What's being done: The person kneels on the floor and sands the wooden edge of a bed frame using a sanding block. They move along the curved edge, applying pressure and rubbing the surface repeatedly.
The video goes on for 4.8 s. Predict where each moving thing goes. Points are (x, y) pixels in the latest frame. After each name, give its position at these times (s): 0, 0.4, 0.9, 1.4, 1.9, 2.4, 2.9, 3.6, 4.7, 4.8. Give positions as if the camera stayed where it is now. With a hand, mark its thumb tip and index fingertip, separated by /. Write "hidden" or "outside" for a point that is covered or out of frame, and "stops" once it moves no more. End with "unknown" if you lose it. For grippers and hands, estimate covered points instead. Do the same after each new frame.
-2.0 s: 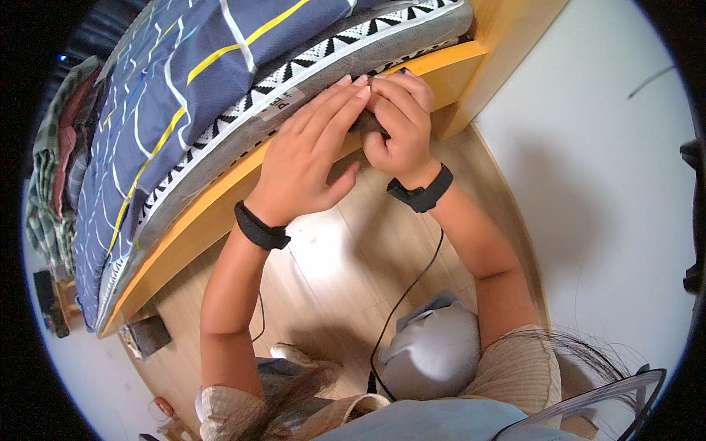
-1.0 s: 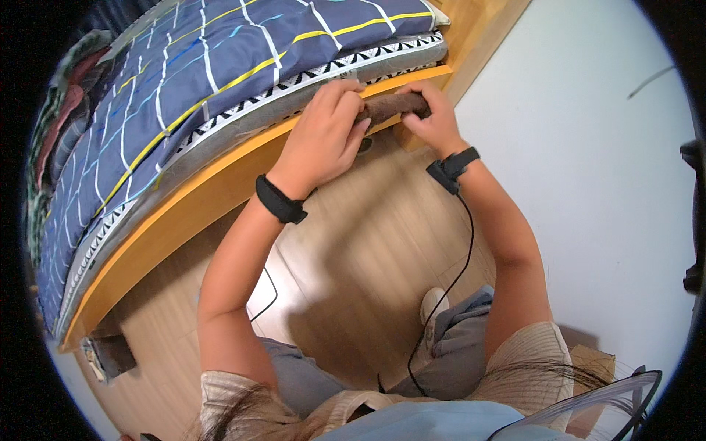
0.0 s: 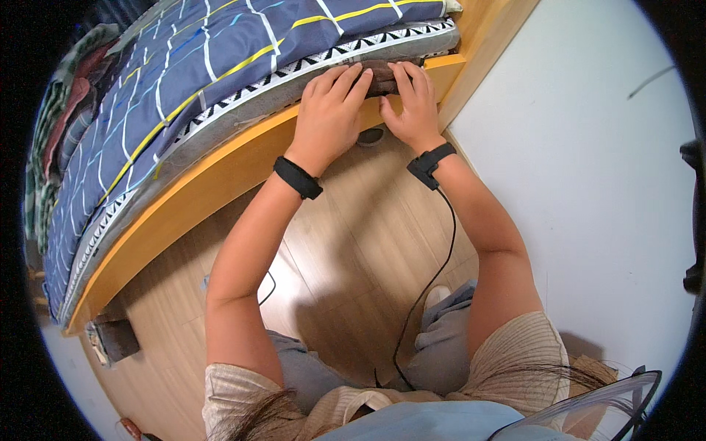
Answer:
folded brown cloth: (378, 79) (362, 86) (313, 107) (270, 124) (248, 133) (282, 114) (311, 116) (312, 146) (310, 146) (311, 140)
left hand: (351, 102)/(370, 72) (334, 109)/(349, 79) (283, 132)/(296, 98) (248, 149)/(254, 118) (229, 154)/(235, 128) (263, 134)/(272, 107) (286, 138)/(301, 112) (297, 171)/(310, 159) (297, 171)/(314, 157) (298, 166)/(317, 152)
right hand: (383, 97)/(391, 67) (362, 100)/(373, 71) (314, 122)/(324, 88) (273, 141)/(281, 104) (254, 150)/(258, 116) (288, 130)/(291, 98) (314, 121)/(301, 111) (322, 158)/(309, 154) (325, 152)/(310, 149) (327, 145)/(311, 144)

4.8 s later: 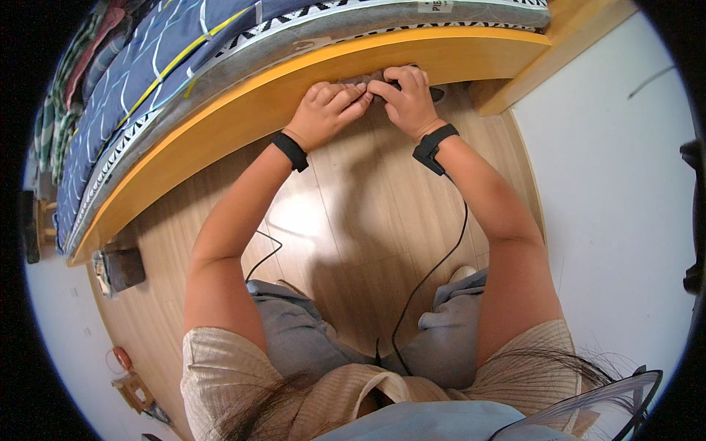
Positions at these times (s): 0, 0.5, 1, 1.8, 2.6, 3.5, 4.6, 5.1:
folded brown cloth: (366, 84) (384, 55) (399, 62) (397, 81) (394, 88) (407, 64) (423, 43) (425, 60)
left hand: (347, 109)/(371, 97) (364, 82)/(384, 68) (381, 88)/(399, 78) (378, 105)/(398, 95) (376, 109)/(394, 99) (386, 86)/(407, 75) (407, 69)/(426, 58) (406, 84)/(425, 73)
right hand: (383, 93)/(367, 87) (401, 66)/(382, 59) (402, 74)/(393, 71) (409, 93)/(395, 87) (405, 96)/(391, 88) (416, 74)/(404, 61) (429, 57)/(427, 47) (427, 72)/(424, 63)

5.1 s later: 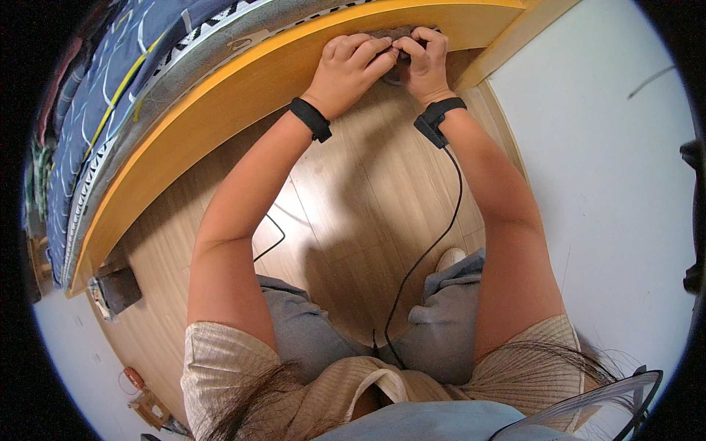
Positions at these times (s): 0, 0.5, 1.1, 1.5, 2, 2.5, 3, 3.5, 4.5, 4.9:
folded brown cloth: (394, 39) (385, 53) (387, 63) (385, 59) (405, 27) (422, 12) (419, 29) (406, 48) (428, 49) (421, 47)
left hand: (375, 67)/(395, 54) (366, 80)/(392, 63) (368, 86)/(387, 74) (368, 80)/(387, 66) (385, 51)/(403, 39) (397, 36)/(417, 12) (389, 53)/(420, 35) (374, 69)/(404, 50) (413, 52)/(408, 47) (399, 55)/(399, 48)
right hand: (399, 51)/(392, 43) (400, 64)/(385, 55) (400, 73)/(387, 61) (400, 65)/(385, 55) (420, 38)/(404, 25) (431, 19)/(422, 4) (423, 42)/(419, 27) (412, 58)/(407, 40) (443, 50)/(442, 46) (446, 36)/(435, 39)

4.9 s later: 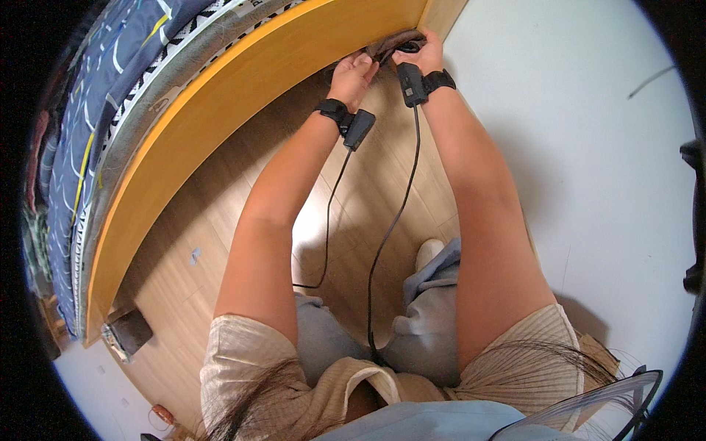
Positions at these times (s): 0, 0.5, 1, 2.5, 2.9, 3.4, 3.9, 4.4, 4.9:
folded brown cloth: (392, 45) (364, 51) (351, 69) (284, 120) (271, 135) (251, 155) (262, 148) (258, 169) (222, 158)
left hand: (367, 58)/(367, 50) (338, 62)/(336, 52) (321, 84)/(323, 76) (261, 130)/(265, 122) (252, 147)/(256, 135) (235, 172)/(235, 150) (244, 161)/(244, 144) (269, 196)/(246, 165) (235, 195)/(191, 152)
right hand: (417, 30)/(406, 34) (390, 41)/(382, 52) (377, 55)/(372, 60) (308, 110)/(304, 93) (293, 123)/(295, 112) (272, 139)/(274, 132) (280, 132)/(277, 128) (280, 192)/(264, 144) (261, 172)/(221, 121)

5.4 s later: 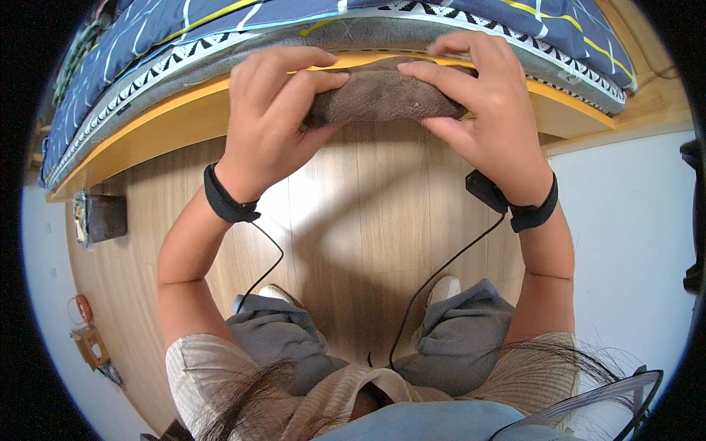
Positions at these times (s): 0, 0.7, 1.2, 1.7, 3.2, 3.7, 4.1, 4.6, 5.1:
folded brown cloth: (381, 94) (388, 76) (353, 74) (271, 83) (383, 74) (380, 70) (328, 74) (248, 88) (189, 106)
left hand: (324, 105)/(337, 73) (353, 92)/(381, 56) (316, 91)/(339, 54) (245, 97)/(259, 65) (346, 85)/(373, 57) (346, 85)/(369, 53) (303, 91)/(317, 57) (232, 106)/(236, 74) (189, 122)/(183, 93)
right hand: (432, 108)/(415, 60) (420, 94)/(398, 58) (391, 91)/(366, 58) (303, 88)/(278, 64) (418, 96)/(394, 58) (417, 91)/(392, 55) (370, 86)/(340, 56) (286, 95)/(250, 70) (205, 112)/(188, 99)

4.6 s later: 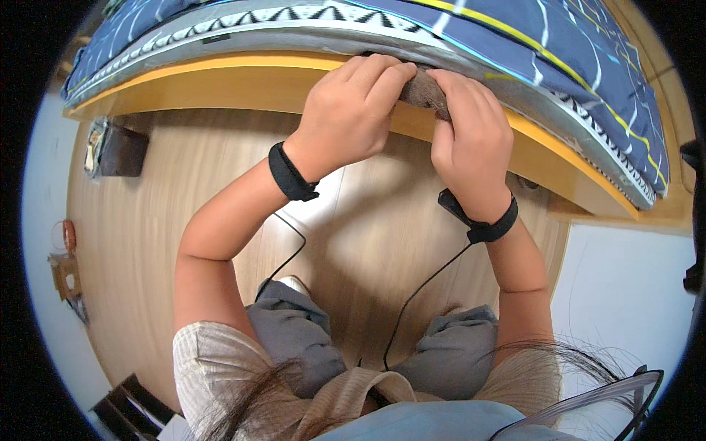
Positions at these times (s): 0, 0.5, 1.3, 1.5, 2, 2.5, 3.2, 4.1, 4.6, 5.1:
folded brown cloth: (419, 88) (338, 70) (271, 68) (263, 68) (270, 70) (259, 72) (341, 80) (303, 75) (283, 89) (294, 97)
left hand: (383, 94)/(415, 68) (316, 85)/(335, 51) (254, 80)/(262, 49) (247, 80)/(252, 50) (257, 82)/(252, 54) (246, 82)/(240, 56) (313, 88)/(325, 56) (279, 85)/(289, 55) (281, 87)/(273, 80) (287, 110)/(286, 111)
right hand: (452, 114)/(437, 74) (365, 88)/(351, 62) (295, 87)/(264, 51) (291, 89)/(263, 48) (298, 87)/(266, 53) (298, 88)/(261, 51) (389, 100)/(341, 62) (345, 87)/(304, 54) (304, 99)/(280, 81) (316, 127)/(290, 113)

